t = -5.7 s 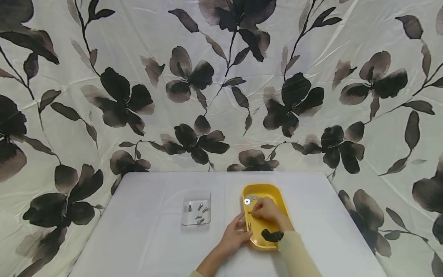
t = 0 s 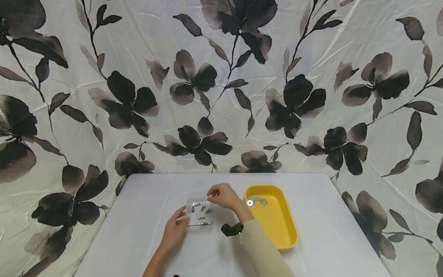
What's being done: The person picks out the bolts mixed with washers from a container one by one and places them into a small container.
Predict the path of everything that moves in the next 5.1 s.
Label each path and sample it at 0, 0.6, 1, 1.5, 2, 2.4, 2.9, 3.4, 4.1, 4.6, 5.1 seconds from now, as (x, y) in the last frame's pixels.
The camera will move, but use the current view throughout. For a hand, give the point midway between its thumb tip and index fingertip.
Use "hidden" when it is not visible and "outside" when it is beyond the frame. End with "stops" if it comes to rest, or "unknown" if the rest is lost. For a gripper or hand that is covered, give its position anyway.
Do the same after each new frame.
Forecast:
small silver bolt: hidden hidden hidden (252, 227) (252, 227) (252, 227) (253, 222) (254, 218) (255, 218) (254, 215) (252, 200)
left hand: (182, 210) (197, 202) (218, 201) (232, 208) (239, 214) (242, 216) (244, 217) (244, 220) (244, 219) (242, 220) (227, 205)
right hand: (202, 196) (218, 190) (230, 188) (241, 194) (245, 207) (245, 215) (244, 218) (249, 215) (247, 217) (248, 215) (247, 201)

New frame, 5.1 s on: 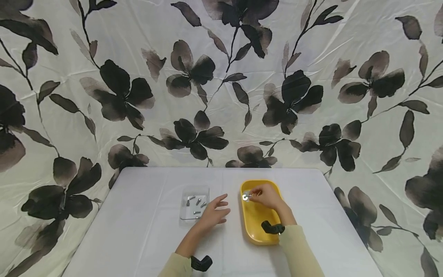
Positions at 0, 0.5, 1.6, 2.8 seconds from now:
small silver bolt: (248, 195) (235, 188) (204, 183) (200, 192)
left hand: (223, 200) (199, 188) (176, 199) (179, 202)
right hand: (243, 196) (229, 189) (200, 184) (192, 193)

